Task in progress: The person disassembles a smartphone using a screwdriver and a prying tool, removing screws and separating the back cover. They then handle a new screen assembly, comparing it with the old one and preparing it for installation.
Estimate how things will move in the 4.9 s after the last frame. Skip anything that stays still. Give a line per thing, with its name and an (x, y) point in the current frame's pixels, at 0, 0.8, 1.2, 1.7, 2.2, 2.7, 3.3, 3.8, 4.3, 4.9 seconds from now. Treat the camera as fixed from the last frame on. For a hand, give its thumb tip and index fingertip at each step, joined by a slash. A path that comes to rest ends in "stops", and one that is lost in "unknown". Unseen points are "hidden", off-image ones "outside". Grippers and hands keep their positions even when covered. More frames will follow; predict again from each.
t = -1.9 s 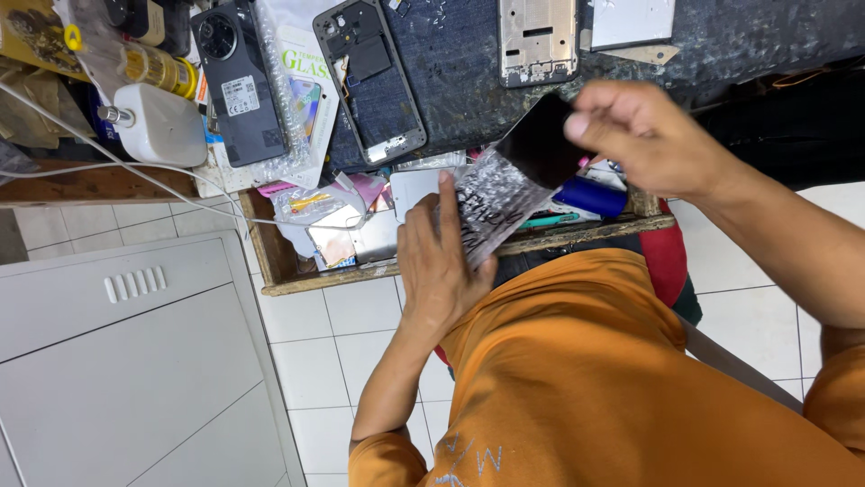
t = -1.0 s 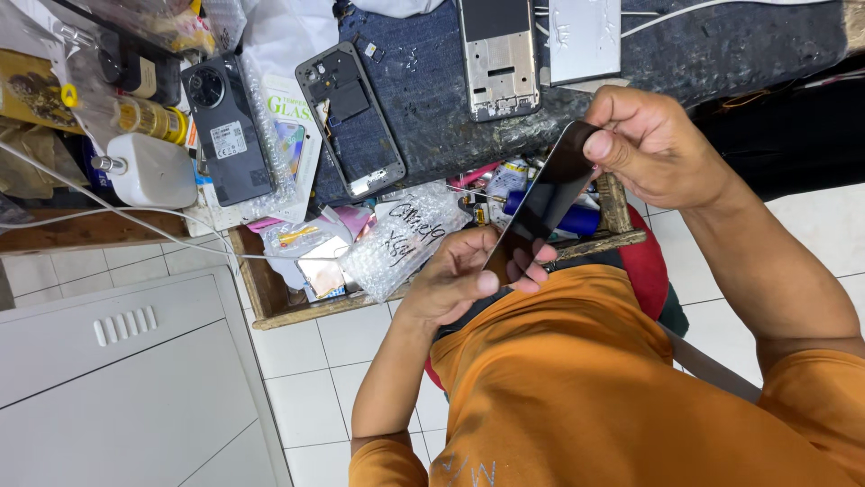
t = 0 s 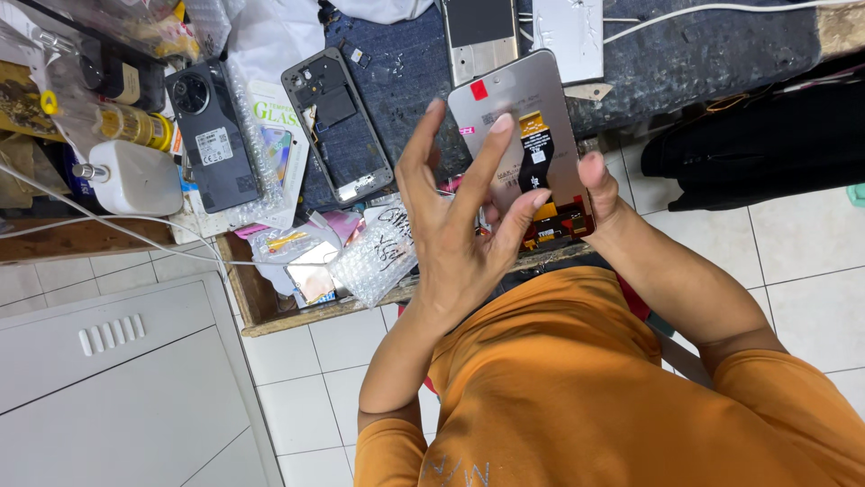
new phone screen with red tab: (522, 152) (577, 96) (657, 77) (645, 69) (679, 53) (661, 77) (537, 175) (513, 188) stops
old phone screen with gray back: hidden hidden hidden hidden hidden (413, 228) (417, 234) (419, 227) (400, 248) (427, 219)
bubble wrap sleeve with handwriting: (381, 252) (381, 252) (381, 252) (381, 252) (381, 252) (358, 233) (310, 256) stops
phone midframe with metal plate: (481, 38) (481, 38) (503, 47) (475, 58) (483, 69) (460, 85) stops
left hand: (544, 196)/(502, 138) (444, 86)/(414, 60) (493, 37)/(442, 5) (459, 47)/(450, 34) (468, 33)/(439, 27) (372, 265)/(375, 250) (407, 244)/(374, 235) (424, 236)/(360, 218) (407, 240)/(385, 242) (423, 199)/(387, 161)
right hand: (603, 158)/(492, 131) (647, 101)/(543, 97) (684, 98)/(662, 64) (728, 72)/(621, 58) (739, 67)/(652, 58) (726, 80)/(634, 70) (588, 168)/(517, 176) (550, 176)/(490, 176) (523, 218)/(503, 183) (521, 217)/(501, 178)

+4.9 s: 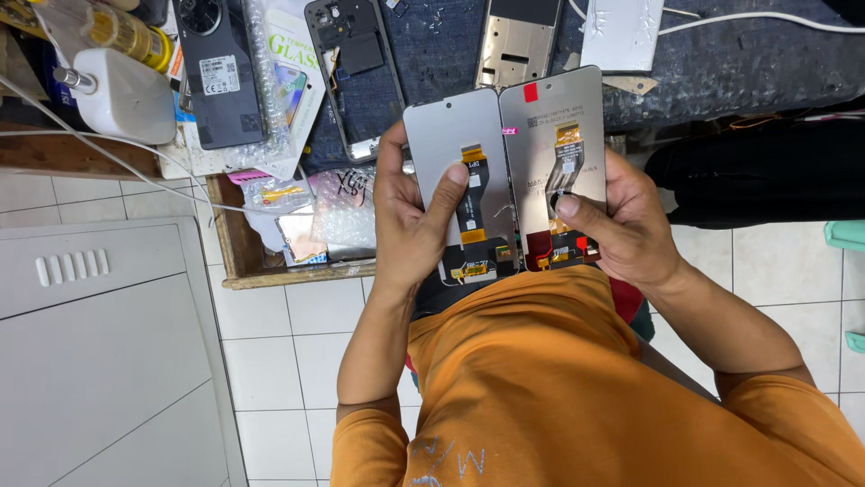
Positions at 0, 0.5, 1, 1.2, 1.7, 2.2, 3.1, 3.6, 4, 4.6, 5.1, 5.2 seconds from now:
new phone screen with red tab: (556, 168) (555, 172) (553, 176) (556, 176) (552, 180) (551, 183) (572, 162) (560, 171) (565, 166) stops
old phone screen with gray back: (462, 187) (460, 191) (458, 193) (460, 194) (460, 196) (459, 198) (466, 196) (476, 201) (470, 191) (472, 187) stops
left hand: (463, 165)/(428, 118) (460, 171)/(424, 124) (461, 173)/(426, 127) (462, 176)/(428, 132) (462, 177)/(429, 139) (462, 179)/(429, 142) (481, 200)/(469, 159) (495, 218)/(498, 198) (478, 222)/(497, 216) stops
right hand: (563, 200)/(546, 156) (561, 206)/(544, 161) (559, 209)/(544, 166) (561, 210)/(545, 167) (560, 213)/(545, 176) (558, 217)/(543, 181) (570, 197)/(617, 99) (571, 199)/(588, 140) (570, 199)/(594, 136) (570, 200)/(586, 189) stops

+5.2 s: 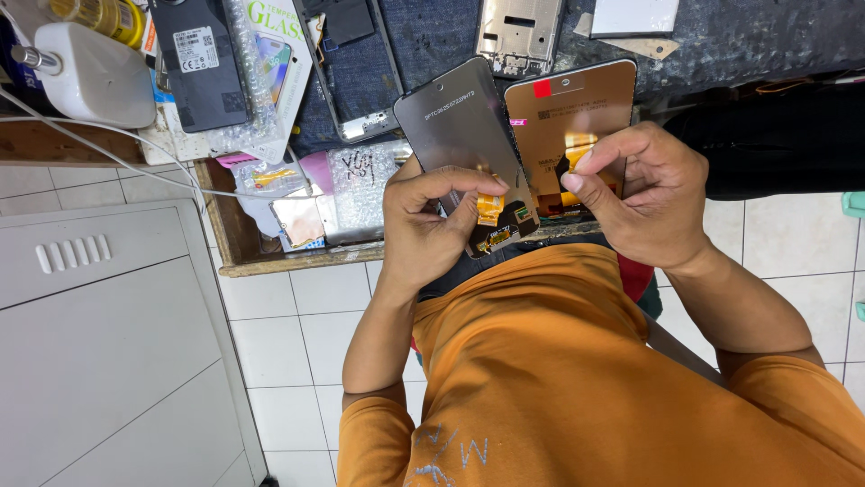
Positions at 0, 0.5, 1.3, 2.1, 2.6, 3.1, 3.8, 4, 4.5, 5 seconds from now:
new phone screen with red tab: (572, 137) (567, 137) (623, 125) (605, 83) (581, 107) (585, 99) (564, 113) (563, 113) (561, 117) (662, 90)
old phone screen with gray back: (466, 157) (472, 152) (447, 207) (486, 162) (486, 162) (486, 162) (486, 162) (486, 162) (486, 162) (465, 175)
left hand: (480, 193)/(496, 187) (479, 194)/(495, 187) (454, 207)/(445, 176) (587, 242)/(584, 202) (577, 228)/(592, 194) (581, 231)/(601, 209) (575, 215)/(584, 184) (578, 217)/(587, 181) (579, 214)/(588, 178) (468, 181)/(456, 153)
right hand: (570, 176)/(588, 164) (572, 177)/(587, 166) (642, 130)/(622, 83) (671, 90)/(600, 35) (630, 118)/(583, 63) (634, 112)/(588, 58) (627, 94)/(554, 63) (626, 99)/(558, 61) (627, 102)/(551, 70) (747, 68)/(627, 54)

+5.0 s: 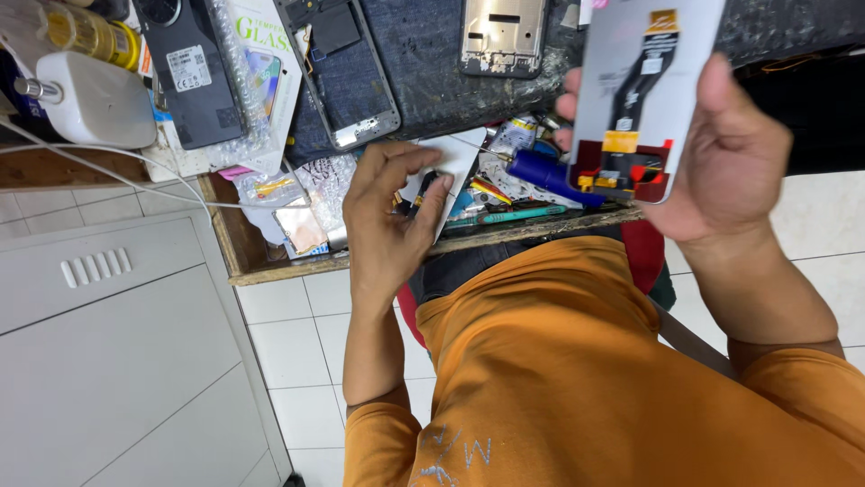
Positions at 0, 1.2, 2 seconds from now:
new phone screen with red tab: (641, 81) (650, 88) outside
old phone screen with gray back: (439, 183) (434, 180) (495, 171)
phone midframe with metal plate: (504, 27) (504, 27) outside
left hand: (454, 184)/(439, 156) (437, 153)/(422, 129) outside
right hand: (725, 54)/(605, 44) (724, 71)/(617, 51) outside

